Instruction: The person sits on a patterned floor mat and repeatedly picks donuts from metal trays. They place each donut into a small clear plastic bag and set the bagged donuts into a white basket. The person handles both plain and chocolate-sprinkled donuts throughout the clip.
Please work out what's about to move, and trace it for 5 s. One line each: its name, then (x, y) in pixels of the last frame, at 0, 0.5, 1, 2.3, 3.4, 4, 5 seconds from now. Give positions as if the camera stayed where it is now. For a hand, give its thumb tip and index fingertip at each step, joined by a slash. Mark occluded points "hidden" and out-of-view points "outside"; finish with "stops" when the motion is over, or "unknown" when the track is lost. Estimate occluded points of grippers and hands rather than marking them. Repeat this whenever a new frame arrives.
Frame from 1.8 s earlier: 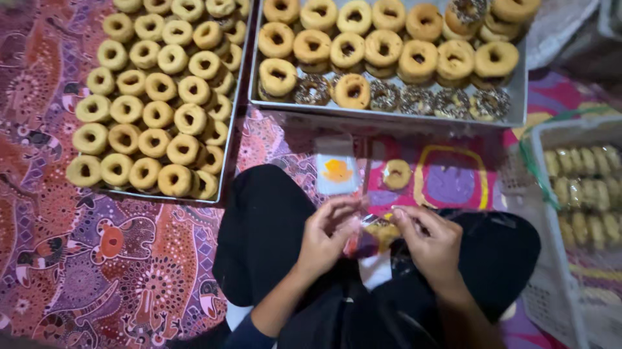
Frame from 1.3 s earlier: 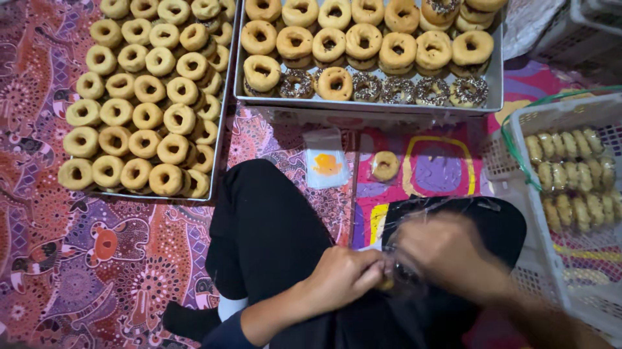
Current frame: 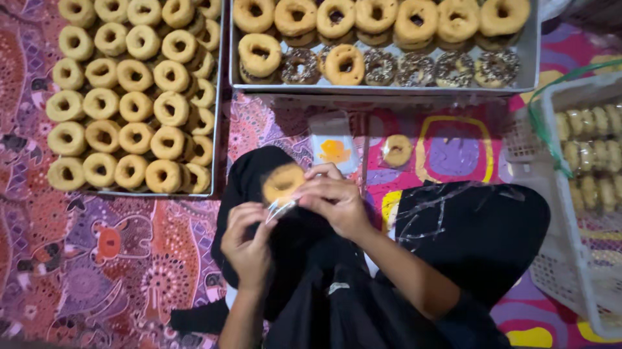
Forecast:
donut in clear bag: (284, 184) (303, 222) (403, 150) hidden (405, 151) stops
chocolate-sprinkled donut: (345, 65) (345, 65) (345, 65) (345, 65) (379, 159) (387, 261) (338, 199)
clear plastic bag with yellow logo: hidden hidden (331, 154) (264, 133) (377, 154) (382, 258) (332, 200)
left hand: (271, 223)/(268, 223) (286, 233)/(280, 220) (328, 154)/(307, 135) (264, 129)/(275, 116) (376, 172)/(359, 149) (383, 249)/(391, 244) (318, 210)/(314, 202)
right hand: (307, 208)/(304, 203) (318, 213)/(324, 200) (367, 135)/(374, 127) (329, 101)/(339, 100) (395, 186)/(407, 161) (450, 217)/(454, 177) (347, 206)/(349, 192)

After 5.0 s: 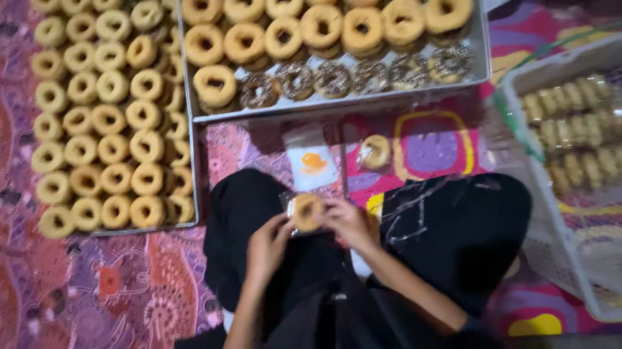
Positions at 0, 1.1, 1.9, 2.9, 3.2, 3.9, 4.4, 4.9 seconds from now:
donut in clear bag: (374, 152) (596, 232) hidden hidden hidden hidden hidden hidden
chocolate-sprinkled donut: (307, 212) (595, 228) hidden hidden hidden hidden hidden hidden
chocolate-sprinkled donut: (215, 85) (215, 85) (215, 85) (271, 108) (311, 189) (346, 214) (361, 277) (336, 275)
clear plastic bag with yellow logo: (305, 212) (595, 228) hidden hidden hidden hidden hidden hidden
clear plastic bag with yellow logo: (311, 160) (311, 160) (312, 176) (226, 153) (292, 155) (345, 209) (361, 276) (336, 275)
left hand: (290, 225)/(287, 217) (374, 230)/(367, 199) (301, 179)/(284, 143) (190, 154)/(215, 140) (262, 154)/(271, 133) (326, 216)/(326, 192) (346, 247)/(353, 237) (317, 246)/(335, 233)
right hand: (321, 217)/(322, 203) (568, 230)/(609, 210) (292, 151)/(286, 141) (265, 119)/(261, 107) (324, 178)/(308, 171) (356, 195)/(352, 188) (361, 241)/(358, 227) (343, 274)/(340, 257)

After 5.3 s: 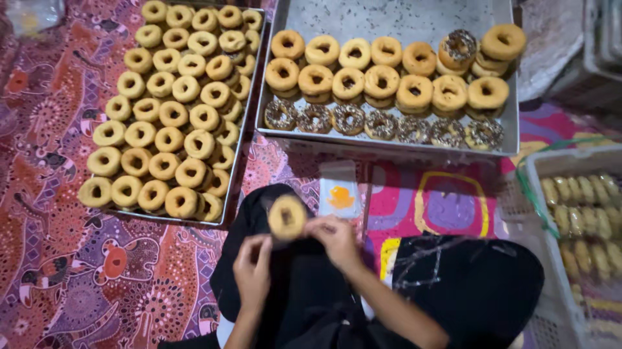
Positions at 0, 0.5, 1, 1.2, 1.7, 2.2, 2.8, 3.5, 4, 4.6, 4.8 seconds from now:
chocolate-sprinkled donut: (288, 217) (398, 200) (401, 193) (401, 193) (401, 193) (401, 193) (401, 193) (401, 193) (401, 193) (401, 193) hidden
chocolate-sprinkled donut: (414, 91) (414, 91) (414, 91) (414, 91) (415, 90) (384, 216) (388, 219) (404, 290) (374, 300) (310, 241) (395, 194)
clear plastic bag with yellow logo: (288, 217) (398, 199) (401, 193) (401, 193) (401, 193) (401, 193) (401, 193) (401, 193) (401, 193) (401, 193) hidden
clear plastic bag with yellow logo: (339, 193) (339, 193) (339, 199) (336, 184) (330, 164) (374, 167) (387, 203) (406, 292) (375, 298) (308, 242) (395, 194)
left hand: (272, 244)/(272, 241) (328, 216)/(325, 193) (329, 204)/(321, 176) (324, 188)/(310, 174) (312, 164)/(330, 157) (369, 175)/(365, 153) (388, 215)/(388, 198) (392, 268)/(392, 259) (371, 255)/(380, 243) (290, 259)/(293, 256) (311, 213)/(313, 215)
right hand: (312, 228)/(311, 229) (398, 200)/(409, 194) (325, 186)/(327, 184) (334, 189)/(333, 184) (413, 106)/(419, 102) (403, 212)/(388, 196) (406, 235)/(418, 197) (406, 262)/(410, 250) (379, 267)/(375, 253) (328, 242)/(332, 230) (405, 201)/(416, 192)

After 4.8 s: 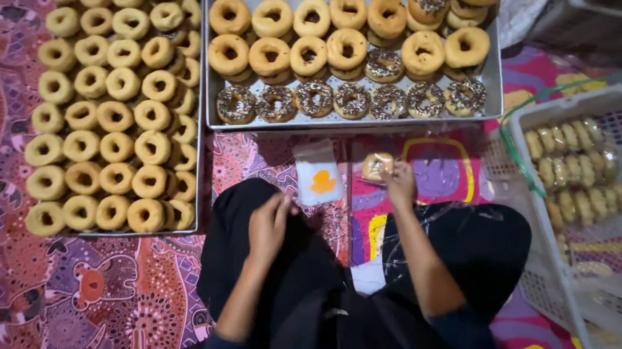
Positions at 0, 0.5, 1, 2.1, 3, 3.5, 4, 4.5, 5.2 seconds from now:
chocolate-sprinkled donut: hidden hidden hidden hidden hidden hidden hidden (395, 178) outside
chocolate-sprinkled donut: (377, 167) (385, 164) (385, 164) (385, 164) (385, 164) (385, 164) (385, 164) (393, 173) outside
chocolate-sprinkled donut: (424, 52) (424, 52) (424, 52) (371, 203) (394, 267) (366, 288) (284, 242) (390, 168) outside
clear plastic bag with yellow logo: (319, 176) (323, 184) (279, 170) (358, 175) (391, 277) (366, 287) (283, 241) (391, 168) outside
left hand: (291, 205)/(293, 206) (316, 189)/(299, 159) (269, 165)/(285, 159) (365, 194)/(349, 155) (379, 245)/(385, 245) (349, 245)/(368, 239) (278, 253)/(272, 245) (386, 174)/(383, 163) (341, 223)/(339, 202)
right hand: (388, 173)/(399, 160) (307, 171)/(312, 169) (382, 107)/(404, 76) (394, 207)/(378, 180) (399, 237)/(404, 230) (365, 272)/(356, 256) (305, 234)/(306, 229) (396, 172)/(396, 161) (611, 248)/outside

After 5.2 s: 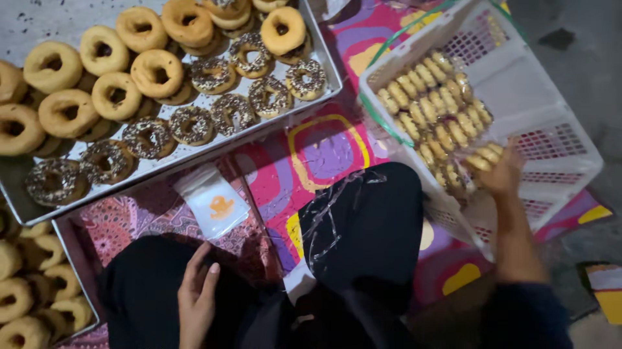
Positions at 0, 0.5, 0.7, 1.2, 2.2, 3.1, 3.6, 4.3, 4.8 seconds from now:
chocolate-sprinkled donut: (283, 30) (283, 30) (283, 30) (283, 30) (243, 223) (250, 237) (231, 227) (266, 273) (254, 292)
clear plastic bag with yellow logo: (214, 204) (214, 204) (215, 215) (189, 211) (177, 214) (177, 218) (204, 217) (263, 276) (252, 294)
left hand: (218, 267)/(210, 246) (187, 241)/(174, 229) (211, 233)/(169, 204) (165, 217)/(153, 211) (124, 247)/(132, 211) (140, 244)/(150, 220) (178, 263)/(171, 223) (215, 293)/(227, 285) outside/(205, 321)
right hand: (465, 165)/(503, 132) (322, 172)/(316, 161) (198, 204)/(193, 197) (186, 241)/(167, 222) (243, 232)/(226, 223) (245, 269)/(238, 237) (222, 266)/(215, 222) (226, 287)/(217, 281) (255, 323)/(240, 298)

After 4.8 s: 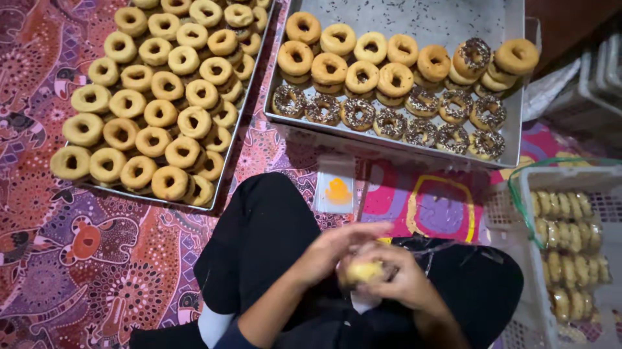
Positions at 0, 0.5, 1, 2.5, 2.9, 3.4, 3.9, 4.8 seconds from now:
chocolate-sprinkled donut: (364, 271) (303, 265) (283, 266) (379, 192) stops
clear plastic bag with yellow logo: (364, 271) (303, 263) (284, 263) (379, 192) stops
metal tray full of plain donuts: (165, 99) (165, 99) (165, 99) (146, 75) (154, 74) (154, 78) (152, 82) outside
left hand: (365, 261)/(384, 256) (277, 242)/(277, 234) (266, 244)/(266, 242) (175, 186)/(167, 184) (175, 189)/(175, 186) (145, 193)/(148, 193) (167, 234)/(165, 225) (333, 55)/(337, 58)
right hand: (368, 292)/(362, 266) (313, 232)/(303, 233) (300, 227)/(288, 230) (203, 162)/(218, 151) (206, 161)/(213, 159) (213, 169)/(221, 155) (228, 178)/(227, 160) outside

